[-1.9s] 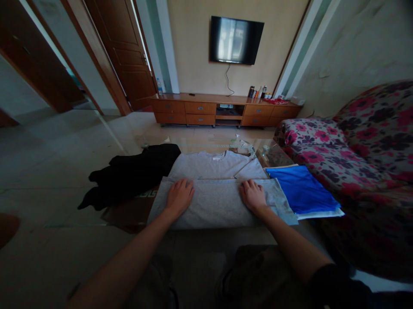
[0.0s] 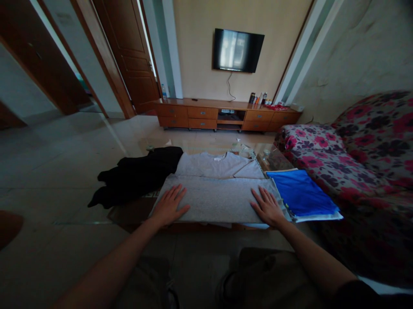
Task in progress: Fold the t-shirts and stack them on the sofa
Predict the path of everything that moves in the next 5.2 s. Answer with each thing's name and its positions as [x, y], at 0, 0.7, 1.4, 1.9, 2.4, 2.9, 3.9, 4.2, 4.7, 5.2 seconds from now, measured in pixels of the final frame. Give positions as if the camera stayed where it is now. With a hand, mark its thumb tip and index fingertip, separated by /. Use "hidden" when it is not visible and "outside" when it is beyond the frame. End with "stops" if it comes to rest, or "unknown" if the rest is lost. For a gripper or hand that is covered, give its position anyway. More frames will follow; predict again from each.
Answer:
black clothes pile: [137, 175] [137, 175] [137, 175] [127, 178] stops
left hand: [187, 206]/[185, 190] [182, 196]/[182, 184] [144, 187]/[138, 173] [144, 180]/[133, 177] [181, 182]/[180, 173] [190, 185]/[188, 175] [179, 191]/[176, 182] [209, 208]/[210, 193] [212, 208]/[211, 191] [177, 195]/[174, 184]

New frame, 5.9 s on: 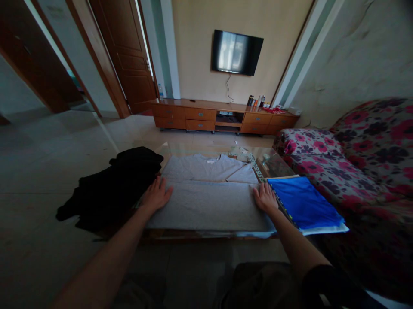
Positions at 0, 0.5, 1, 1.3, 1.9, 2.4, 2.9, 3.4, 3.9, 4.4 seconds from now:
grey t-shirt: [210, 194] [207, 195] [205, 197] [206, 193] [208, 203] [209, 206] [208, 207] [210, 207] stops
left hand: [171, 188]/[164, 179] [176, 164]/[170, 159] [177, 160]/[176, 161] [176, 156]/[176, 157] [151, 199]/[157, 193] [175, 217]/[189, 210] [176, 224]/[186, 208] [147, 209]/[162, 198] [148, 209]/[162, 199] [198, 199]/[196, 185]
right hand: [256, 189]/[263, 184] [248, 169]/[251, 164] unknown

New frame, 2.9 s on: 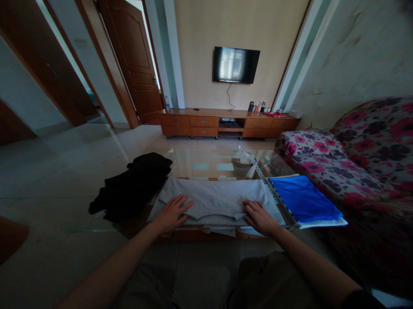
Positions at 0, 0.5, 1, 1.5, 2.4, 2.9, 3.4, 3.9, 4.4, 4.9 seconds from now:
left hand: [185, 216]/[194, 203] [161, 204]/[173, 195] [161, 204]/[173, 196] [204, 195]/[202, 184] [212, 190]/[212, 182] [209, 191]/[207, 181] [185, 187]/[179, 178] [190, 188]/[186, 178] [207, 189]/[205, 180] [214, 192]/[215, 183]
right hand: [246, 217]/[245, 214] [267, 204]/[261, 199] [270, 203]/[264, 200] [236, 191]/[236, 183] [212, 189]/[213, 180] [219, 187]/[220, 180] [246, 185]/[250, 178] [244, 185]/[249, 176] [227, 187]/[232, 178] [216, 192]/[217, 182]

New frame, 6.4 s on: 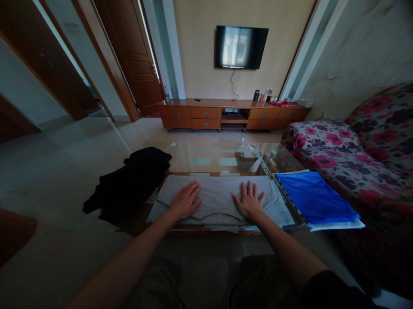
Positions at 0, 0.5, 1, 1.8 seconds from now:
left hand: [199, 200]/[200, 188] [213, 210]/[214, 194] [188, 191]/[184, 182] [167, 195]/[162, 192]
right hand: [235, 195]/[244, 183] [227, 199]/[233, 187] stops

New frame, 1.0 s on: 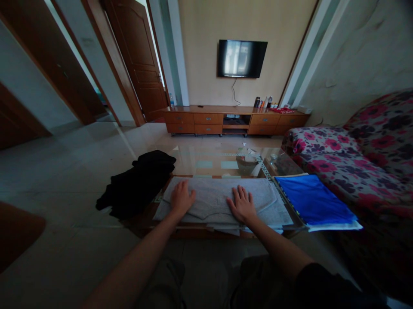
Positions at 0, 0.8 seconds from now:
left hand: [193, 190]/[189, 182] [172, 194]/[167, 191]

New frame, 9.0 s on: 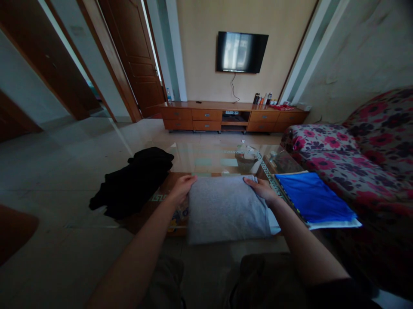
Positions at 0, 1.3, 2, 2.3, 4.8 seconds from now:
grey t-shirt: [227, 208] [223, 198] [226, 198] [232, 202] hidden
left hand: [199, 177]/[197, 180] [218, 199]/[217, 191] [221, 209]/[211, 196] [224, 223]/[216, 209] [224, 295]/[223, 282]
right hand: [246, 179]/[245, 182] [227, 195]/[229, 184] [245, 188]/[253, 188] [246, 188]/[250, 191] unknown

